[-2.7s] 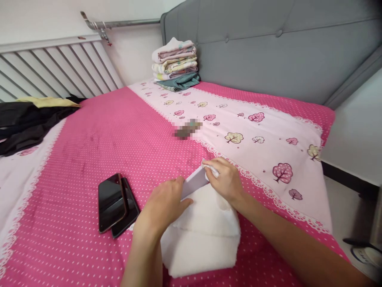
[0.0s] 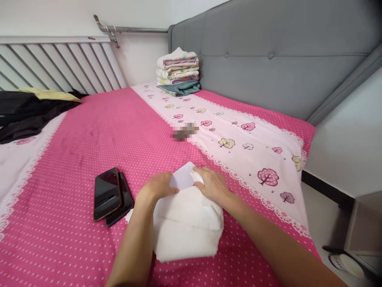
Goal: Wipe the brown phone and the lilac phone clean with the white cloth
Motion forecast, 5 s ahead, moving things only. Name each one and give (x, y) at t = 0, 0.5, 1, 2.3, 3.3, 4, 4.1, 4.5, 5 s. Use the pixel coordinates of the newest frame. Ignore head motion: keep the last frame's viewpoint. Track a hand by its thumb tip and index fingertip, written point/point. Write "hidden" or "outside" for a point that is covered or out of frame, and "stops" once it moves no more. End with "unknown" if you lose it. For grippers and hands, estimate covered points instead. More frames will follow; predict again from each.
lilac phone: (180, 178) (186, 174) (164, 187) (164, 187) (164, 187) (164, 187) (164, 187) (164, 187) (185, 177)
white cloth: (188, 222) (189, 220) (196, 216) (195, 216) (194, 216) (193, 218) (193, 218) (193, 216) (190, 220)
left hand: (177, 190)/(172, 181) (192, 182)/(187, 160) (211, 171)/(206, 160) (201, 178)/(202, 179) (195, 168)/(193, 167) (195, 167)/(203, 163) (193, 168)/(203, 164) (194, 165)/(190, 155) (181, 175)/(174, 168)
right hand: (198, 181)/(193, 168) (197, 170)/(194, 158) (206, 160)/(207, 160) (204, 161)/(204, 165) (202, 164)/(206, 163) (196, 169)/(196, 160) (194, 174)/(194, 161) (199, 176)/(195, 166) (203, 168)/(203, 165)

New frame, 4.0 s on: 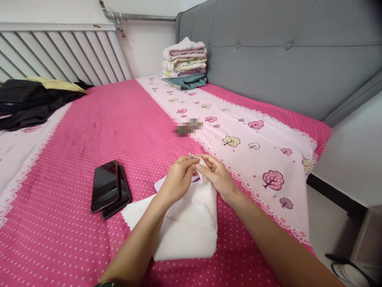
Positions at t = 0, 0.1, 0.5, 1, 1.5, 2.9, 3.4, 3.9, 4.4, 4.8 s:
lilac phone: (160, 184) (160, 184) (160, 184) (184, 174) (185, 175) (196, 170) (197, 171) (195, 175) stops
white cloth: (189, 218) (188, 218) (189, 216) (186, 219) (188, 220) (193, 217) (212, 207) (210, 209) (207, 213) (207, 212)
left hand: (195, 165)/(204, 161) (193, 166)/(203, 163) (193, 162)/(190, 152) (180, 172)/(173, 164) (185, 192)/(176, 175) (202, 174)/(197, 170) (202, 173)/(197, 178) (203, 175)/(197, 180) (200, 172)/(196, 179) (201, 179)/(198, 179)
right hand: (195, 167)/(195, 158) (193, 172)/(194, 158) (198, 174)/(195, 163) (203, 166)/(204, 163) (204, 168)/(203, 165) (222, 151)/(219, 148) (233, 145)/(229, 142) (216, 154)/(211, 151) (201, 167)/(195, 167) (202, 166)/(196, 165)

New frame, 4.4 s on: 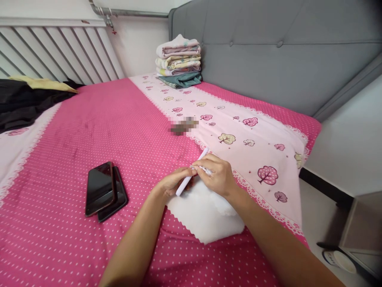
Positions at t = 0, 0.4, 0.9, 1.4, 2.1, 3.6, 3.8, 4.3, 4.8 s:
lilac phone: (190, 175) (191, 173) (194, 173) (191, 172) (192, 174) (194, 177) (196, 175) (191, 159) (199, 165)
left hand: (197, 170)/(194, 177) (199, 177)/(195, 178) (201, 181)/(195, 179) (197, 176)/(193, 178) (198, 181)/(193, 177) (195, 191)/(199, 178) (196, 195)/(200, 173) (188, 170)/(183, 149) (191, 170)/(198, 156)
right hand: (198, 165)/(192, 166) (198, 165)/(193, 164) (215, 152)/(211, 149) (202, 162)/(196, 160) (212, 152)/(207, 151) (213, 152)/(212, 153) (213, 153)/(211, 154) (219, 147)/(220, 145) (215, 151)/(214, 151)

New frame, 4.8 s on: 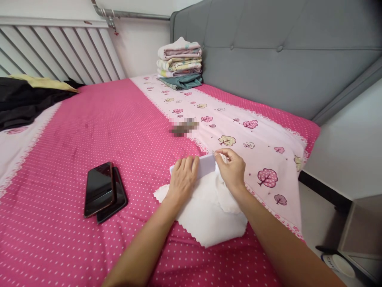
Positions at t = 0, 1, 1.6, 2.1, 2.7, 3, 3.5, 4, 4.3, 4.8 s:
lilac phone: (199, 167) (200, 167) (198, 170) (192, 173) (192, 173) (191, 172) (195, 171) (198, 169) (198, 169) (194, 169)
white cloth: (209, 210) (208, 210) (207, 210) (204, 210) (201, 213) (201, 216) (204, 211) (206, 208) (206, 208) (202, 213)
left hand: (192, 172)/(199, 158) (192, 171)/(198, 158) (192, 182)/(196, 160) (173, 178)/(175, 180) (180, 176)/(182, 179) (182, 176)/(184, 180) (182, 173)/(183, 175) (179, 171)/(181, 174) stops
right hand: (216, 153)/(215, 153) (218, 154)/(215, 152) (213, 158)/(208, 155) (213, 158)/(209, 155) (198, 167)/(192, 161) (194, 171)/(187, 163) (207, 160)/(201, 155) (220, 156)/(216, 153) (219, 156)/(218, 155) (199, 165)/(194, 163)

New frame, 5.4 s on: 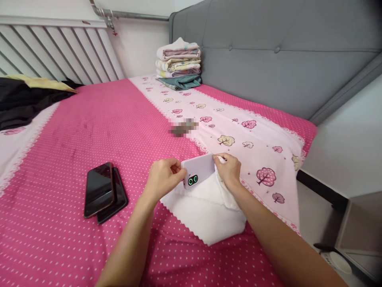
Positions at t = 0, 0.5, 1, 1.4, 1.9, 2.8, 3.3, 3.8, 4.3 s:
lilac phone: (199, 170) (195, 168) (198, 167) (181, 165) (189, 162) (199, 163) (196, 162) (196, 162) (199, 164)
white cloth: (206, 209) (204, 209) (206, 208) (205, 207) (206, 208) (207, 211) (203, 218) (203, 214) (208, 212)
left hand: (182, 171)/(181, 175) (182, 167)/(183, 171) (186, 166)/(184, 167) (168, 158)/(167, 157) (187, 155)/(188, 152) (198, 168)/(199, 164) (196, 167)/(196, 162) (196, 166)/(195, 164) (201, 168)/(199, 165)
right hand: (216, 156)/(214, 156) (204, 161)/(200, 159) (215, 157)/(213, 157) (214, 157)/(211, 156) (206, 158)/(202, 157) (213, 156)/(207, 151) (203, 165)/(195, 160) (208, 161)/(199, 156) (217, 154)/(210, 149)

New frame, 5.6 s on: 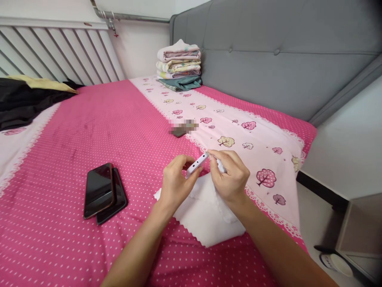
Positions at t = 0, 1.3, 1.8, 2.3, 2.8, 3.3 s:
lilac phone: (197, 163) (186, 161) (174, 160) (177, 162) (180, 166) (187, 168)
left hand: (199, 167)/(196, 165) (183, 157)/(181, 149) (163, 151)/(163, 155) (163, 148)/(161, 151) (169, 150)/(167, 154) (184, 156)/(183, 161)
right hand: (214, 157)/(208, 151) (194, 174)/(191, 174) (201, 168)/(197, 167) (208, 163)/(204, 160) (210, 160)/(207, 159) (197, 168)/(191, 165)

